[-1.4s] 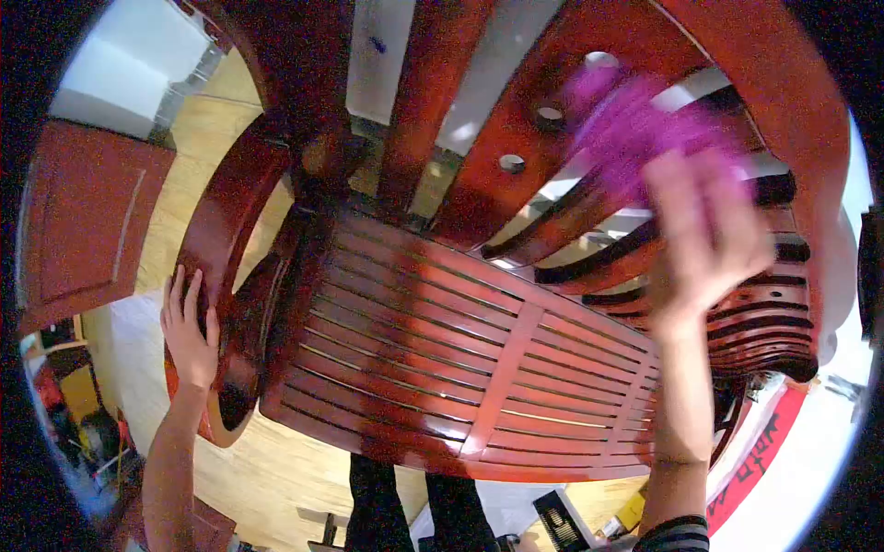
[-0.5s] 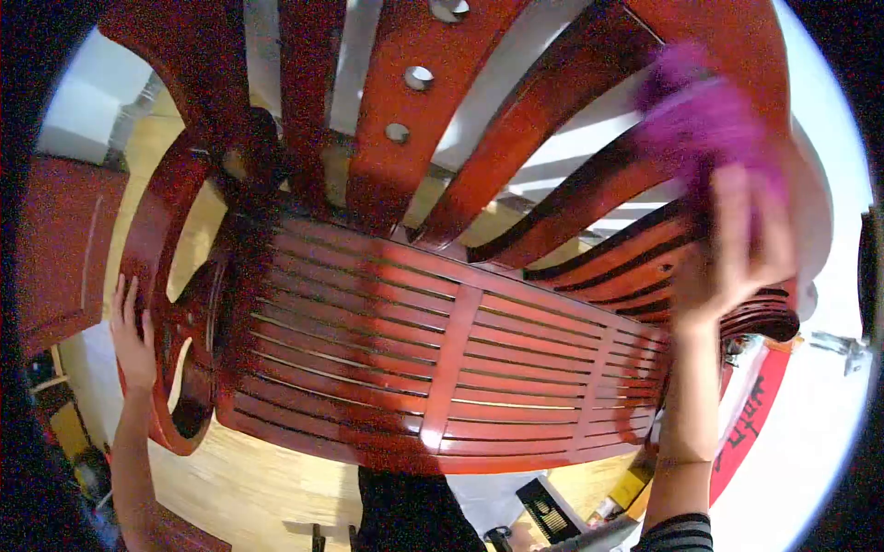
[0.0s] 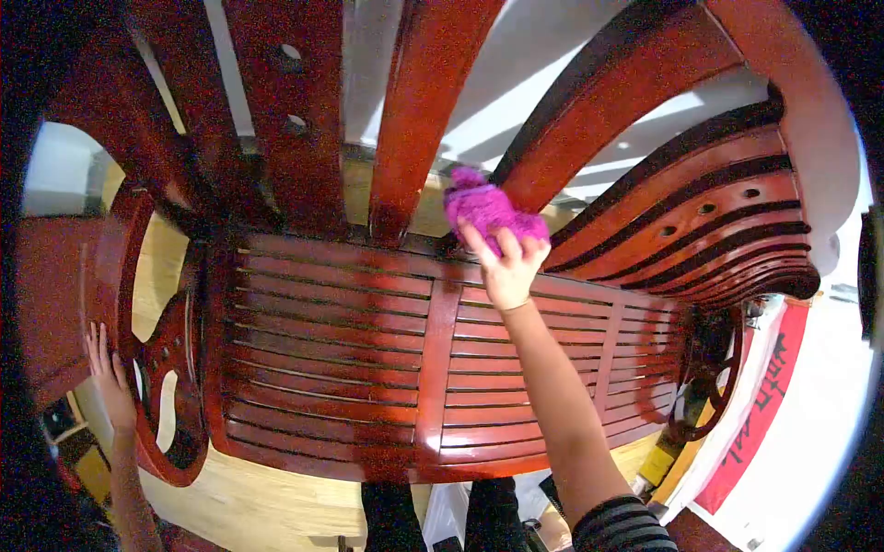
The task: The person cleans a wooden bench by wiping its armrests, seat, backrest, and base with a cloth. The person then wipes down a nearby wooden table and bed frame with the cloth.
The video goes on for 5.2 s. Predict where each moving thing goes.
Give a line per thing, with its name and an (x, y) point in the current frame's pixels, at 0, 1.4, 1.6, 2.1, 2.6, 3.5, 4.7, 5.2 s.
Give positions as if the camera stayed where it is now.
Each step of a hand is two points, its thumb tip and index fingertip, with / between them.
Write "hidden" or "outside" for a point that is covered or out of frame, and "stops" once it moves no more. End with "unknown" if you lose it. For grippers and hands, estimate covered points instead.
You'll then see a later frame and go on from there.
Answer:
purple cloth: (490, 215) (636, 265) (809, 183) (575, 275) (813, 202) (793, 220) (729, 264) (707, 304)
left hand: (111, 351)/(101, 324) (475, 419)/(443, 379) (474, 422)/(442, 380) (469, 422)/(441, 380) (466, 421)/(437, 383) (471, 405)/(461, 376) (586, 375)/(568, 340) (583, 375)/(566, 346)
right hand: (488, 249)/(463, 228) (639, 285)/(632, 268) (787, 194)/(800, 177) (583, 295)/(570, 282) (790, 230)/(804, 220) (780, 243)/(787, 232) (722, 277)/(725, 269) (707, 314)/(706, 305)

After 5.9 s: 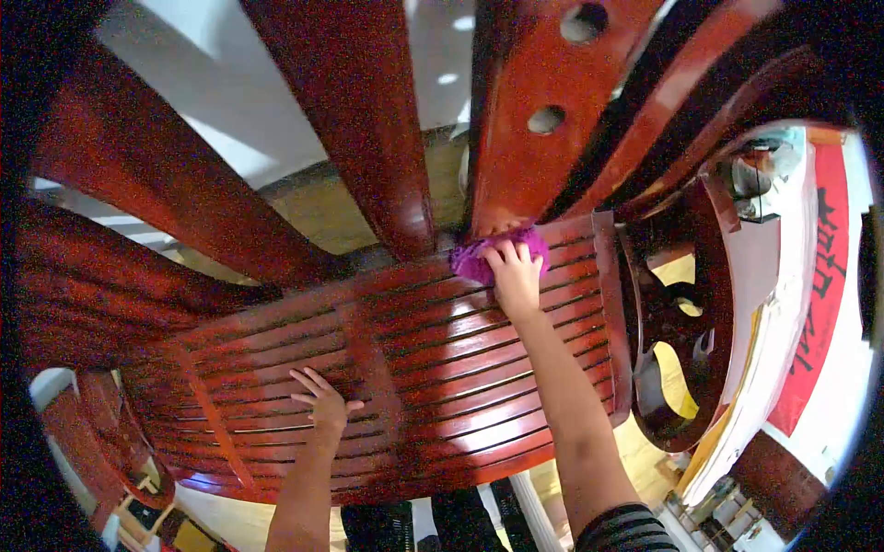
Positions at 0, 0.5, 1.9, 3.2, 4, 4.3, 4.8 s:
purple cloth: (500, 255) (698, 27) (604, 220) (128, 382) (237, 341) (318, 323) (522, 262)
left hand: (358, 405)/(309, 368) (359, 406)/(310, 375) (362, 403)/(309, 372) (200, 453)/(192, 452) (206, 454)/(193, 450) (209, 447)/(198, 440) (392, 398)/(343, 358)
right hand: (502, 274)/(488, 257) (710, 80)/(720, 36) (602, 238)/(612, 214) (136, 381)/(126, 386) (255, 350)/(232, 347) (342, 331)/(306, 331) (543, 286)/(505, 265)

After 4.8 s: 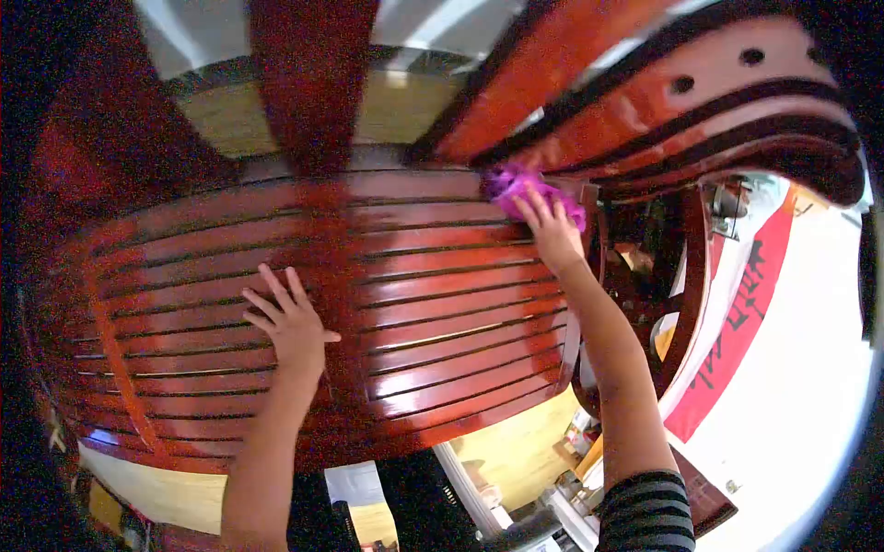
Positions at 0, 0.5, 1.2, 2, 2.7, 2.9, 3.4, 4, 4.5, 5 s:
purple cloth: (532, 196) (587, 256) (548, 449) hidden hidden hidden hidden (799, 182) (721, 246) (719, 276)
left hand: (339, 333)/(286, 265) (329, 337)/(285, 266) (351, 346)/(334, 320) unknown
right hand: (543, 228)/(515, 193) (574, 284)/(589, 250) (560, 446)/(554, 441) unknown

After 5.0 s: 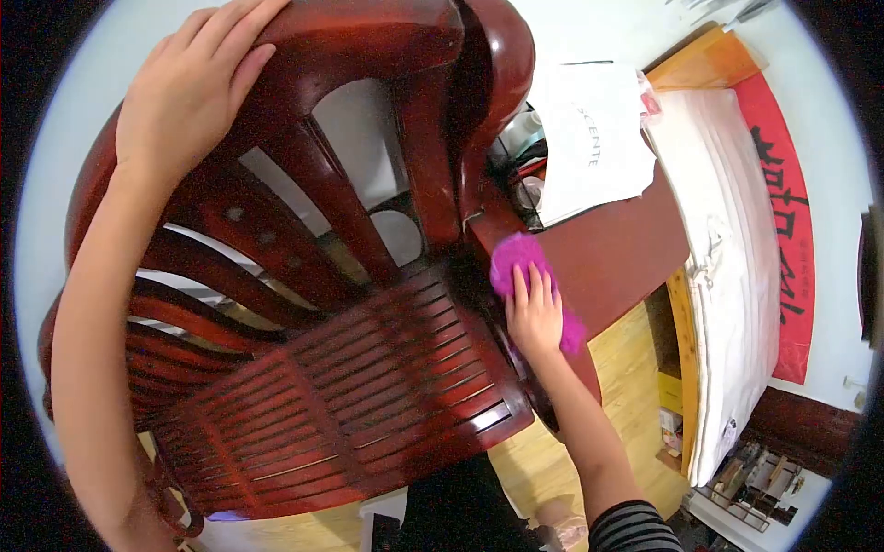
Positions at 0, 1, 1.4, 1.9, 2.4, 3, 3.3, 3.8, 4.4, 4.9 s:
purple cloth: (528, 279) (583, 362) (550, 292) (585, 427) (554, 450) (657, 448) (681, 362) (647, 462) (555, 445) (496, 335)
left hand: (257, 43)/outside (247, 42)/outside (218, 39)/outside (199, 34)/(214, 6) (236, 35)/outside (255, 54)/outside (374, 240)/(357, 185) (645, 470)/(630, 453) (615, 458)/(603, 456) (558, 448)/(545, 446)
right hand: (510, 297)/(519, 267) (582, 370)/(588, 340) (528, 297)/(543, 273) (588, 429)/(591, 421) (567, 426)/(565, 433) (673, 432)/(672, 427) (695, 356)/(686, 352) (663, 468)/(639, 456) (584, 442)/(546, 445) (507, 339)/(494, 328)

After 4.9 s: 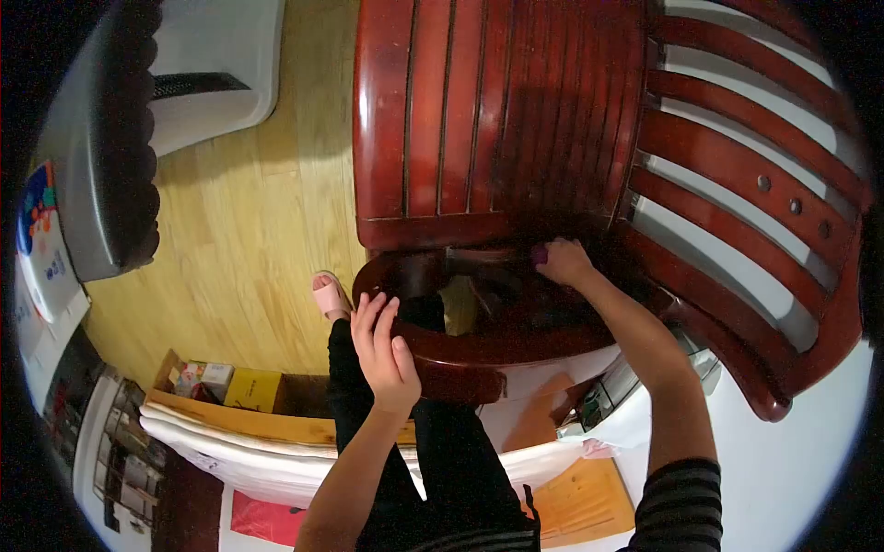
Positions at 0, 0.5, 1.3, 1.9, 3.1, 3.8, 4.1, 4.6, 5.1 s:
purple cloth: (540, 255) (564, 271) (446, 296) (456, 293) (432, 282) (419, 267) (365, 339) (410, 260) (399, 246)
left hand: (395, 335)/(393, 301) (396, 334)/(395, 303) (397, 334)/(391, 306) (383, 315)/(388, 290) (385, 321)/(383, 280) (401, 332)/(404, 291) (376, 311)/(381, 267) (378, 322)/(382, 274) (383, 319)/(389, 277)
right hand: (535, 270)/(545, 256) (564, 278)/(565, 262) (453, 299)/(443, 286) (447, 341)/(444, 328) (460, 279)/(467, 274) (447, 273)/(441, 256) (356, 341)/(381, 321) (436, 260)/(440, 252) (405, 247)/(406, 239)

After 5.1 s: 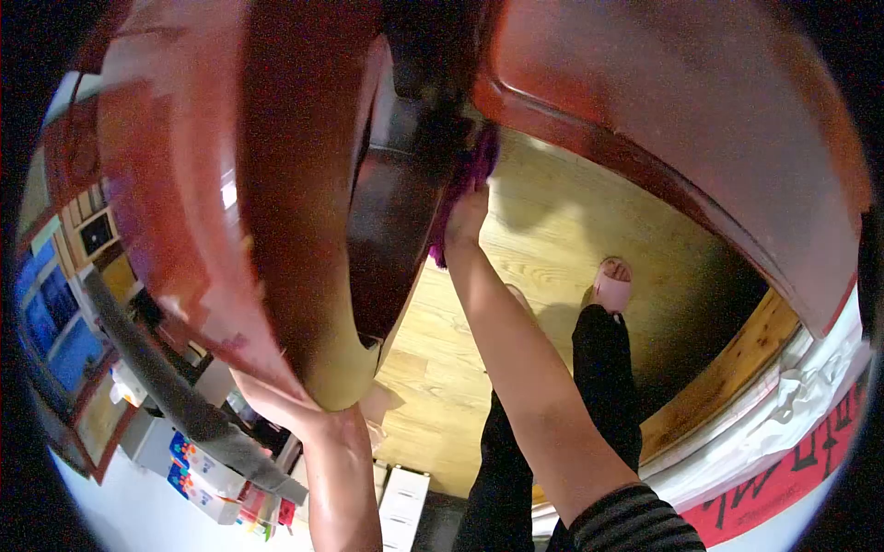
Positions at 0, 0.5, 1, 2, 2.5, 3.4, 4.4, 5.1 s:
purple cloth: (463, 190) (522, 331) (449, 412) (398, 233) (444, 226) (323, 198) (481, 397) (654, 267)
left hand: (233, 335)/(236, 287) (236, 322)/(248, 280) (408, 395)/(427, 369) (402, 233)/(384, 241) (430, 237)/(438, 232) (300, 208)/(308, 193) (471, 385)/(485, 360) (319, 381)/(169, 365)
right hand: (462, 184)/(461, 177) (522, 305)/(506, 303) (397, 473)/(393, 450) (158, 320)/(155, 258) (164, 294)/(168, 224) (180, 345)/(185, 288) (464, 482)/(431, 467) (661, 292)/(666, 260)

